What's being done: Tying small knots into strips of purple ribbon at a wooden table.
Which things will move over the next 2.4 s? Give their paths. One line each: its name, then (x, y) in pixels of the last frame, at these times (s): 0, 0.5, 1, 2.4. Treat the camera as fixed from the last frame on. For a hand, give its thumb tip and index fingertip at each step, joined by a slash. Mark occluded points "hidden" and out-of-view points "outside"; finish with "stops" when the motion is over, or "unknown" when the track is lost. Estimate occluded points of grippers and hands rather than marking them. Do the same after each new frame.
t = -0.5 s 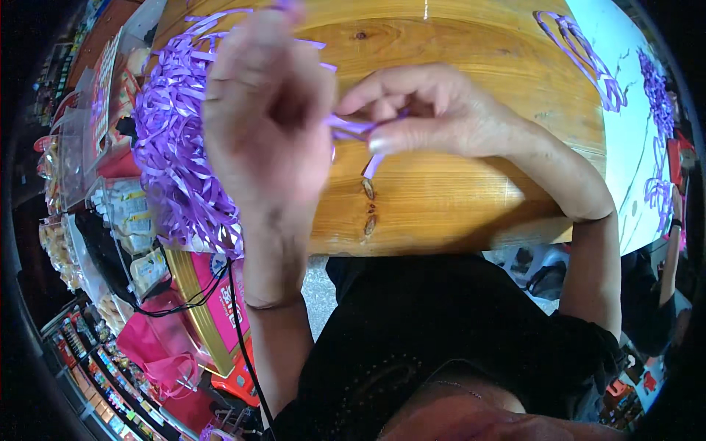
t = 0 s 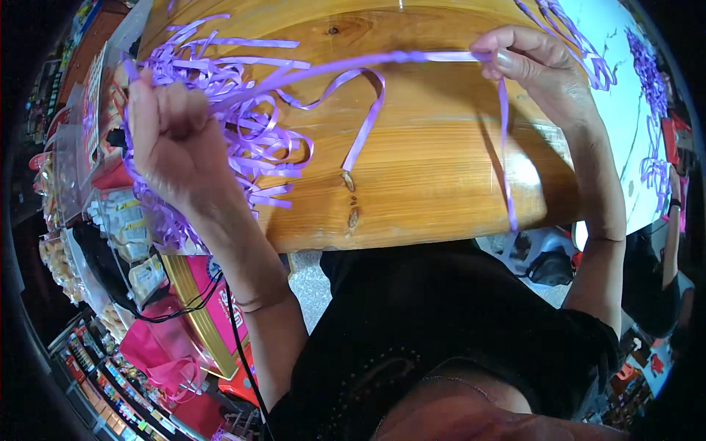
purple ribbon strip: (408, 56) (414, 87) (418, 55) (429, 69)
left hand: (136, 90)/(148, 75) (286, 35)/(257, 13) (384, 61)/(375, 53) (410, 65)/(402, 58)
right hand: (497, 56)/(477, 48) (470, 63)/(449, 55) (478, 61)/(465, 46) (462, 77)/(448, 70)

